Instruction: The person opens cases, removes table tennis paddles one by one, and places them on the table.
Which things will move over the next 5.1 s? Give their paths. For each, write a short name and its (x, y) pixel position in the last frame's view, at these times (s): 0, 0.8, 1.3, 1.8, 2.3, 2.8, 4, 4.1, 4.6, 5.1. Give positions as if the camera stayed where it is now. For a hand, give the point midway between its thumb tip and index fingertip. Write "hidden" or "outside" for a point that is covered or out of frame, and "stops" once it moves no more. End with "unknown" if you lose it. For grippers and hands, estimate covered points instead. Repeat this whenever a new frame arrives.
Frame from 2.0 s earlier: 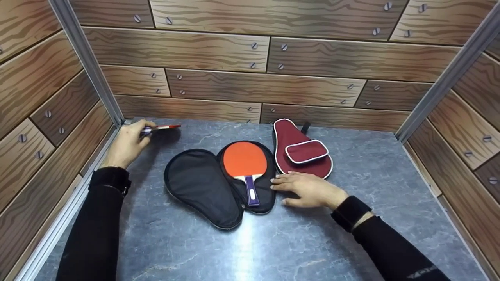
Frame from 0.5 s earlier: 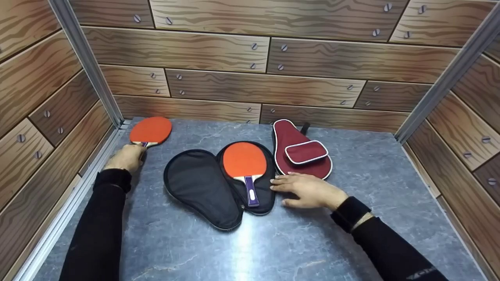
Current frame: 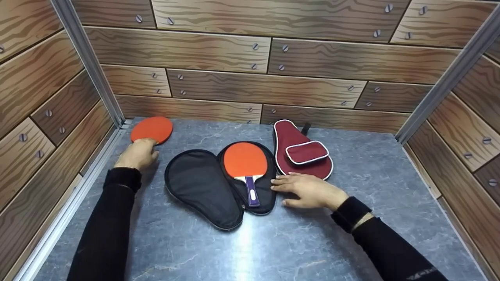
red table tennis paddle with purple handle: (246, 165) (246, 165) (246, 165) (246, 165) (246, 165) (246, 165) (242, 157) (242, 155) (241, 151) (240, 149)
left hand: (169, 154) (208, 147) (230, 161) (247, 181) (257, 197) (261, 206) (252, 182) (250, 179) (239, 164) (231, 155)

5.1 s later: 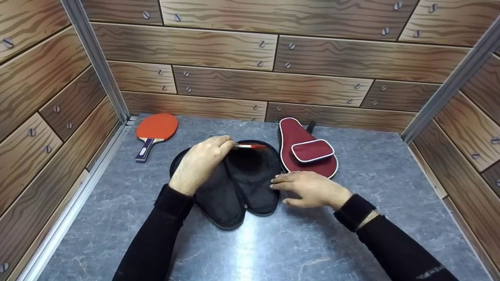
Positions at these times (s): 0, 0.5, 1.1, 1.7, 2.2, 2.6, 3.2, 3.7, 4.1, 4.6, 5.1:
red table tennis paddle with purple handle: (246, 146) (237, 135) (219, 121) (209, 126) (200, 128) (198, 128) stops
black paddle case with white piping: (228, 183) (228, 183) (231, 181) (238, 182) stops
left hand: (237, 152) (226, 142) (208, 134) (204, 139) (201, 144) (199, 148) (194, 157) (191, 164) (194, 154) (204, 152) (208, 155)
right hand: (284, 196) (282, 202) (286, 201) (293, 201) stops

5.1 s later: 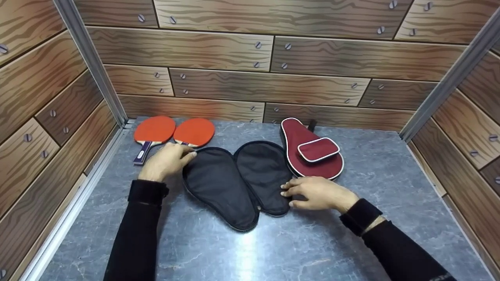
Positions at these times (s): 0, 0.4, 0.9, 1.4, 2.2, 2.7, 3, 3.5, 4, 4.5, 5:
black paddle case with white piping: (238, 183) (240, 182) (244, 181) (243, 177) (243, 179) (241, 181) (239, 182) (236, 191) (238, 198) (235, 183) (235, 167)
left hand: (206, 157) (210, 148) (219, 142) (221, 138) (236, 149) (240, 153) (243, 157) (247, 168) (257, 188) (255, 221) (248, 201)
right hand: (293, 202) (293, 202) (293, 202) (287, 204) (275, 209) (274, 210) (279, 203) (284, 197) (283, 195) (285, 193) (287, 187)

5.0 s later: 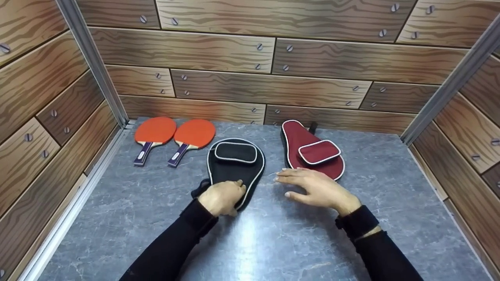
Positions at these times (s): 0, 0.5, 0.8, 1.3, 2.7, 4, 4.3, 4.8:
black paddle case with white piping: (235, 169) (235, 158) (235, 154) (236, 149) stops
maroon paddle case with white piping: (312, 153) (312, 153) (312, 153) (308, 154) (296, 163) (288, 169) stops
left hand: (248, 203) (245, 189) (244, 184) (242, 177) (258, 174) (290, 175) (291, 176) (295, 177)
right hand: (287, 189) (291, 183) (298, 175) (313, 162) (312, 167) (312, 172) (324, 174) (324, 189)

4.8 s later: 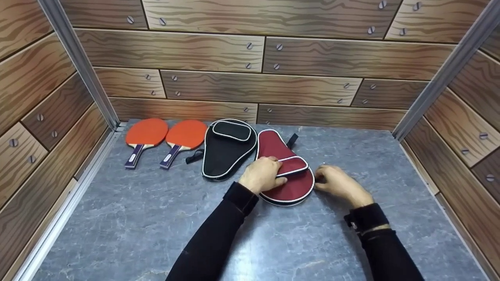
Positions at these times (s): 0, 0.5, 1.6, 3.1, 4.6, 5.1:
maroon paddle case with white piping: (284, 168) (285, 167) (294, 165) (308, 178) (307, 200) (307, 199)
left hand: (288, 176) (290, 175) (298, 172) (321, 184) (308, 219) (307, 217)
right hand: (318, 187) (322, 186) (332, 192) (350, 188) (337, 186) (338, 186)

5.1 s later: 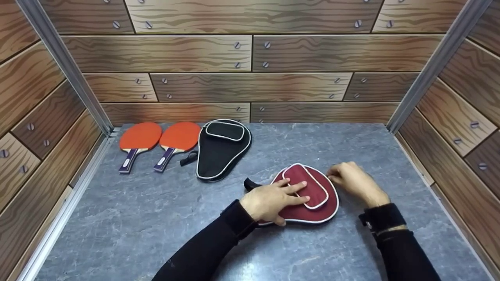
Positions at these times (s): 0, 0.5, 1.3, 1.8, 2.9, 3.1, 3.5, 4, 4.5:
maroon paddle case with white piping: (301, 196) (300, 193) (291, 179) (285, 171) (286, 170) (288, 173) (291, 182) (294, 191) (294, 198)
left hand: (302, 214) (298, 205) (289, 188) (283, 179) (284, 185) (287, 190) (294, 200) (294, 211) (299, 212)

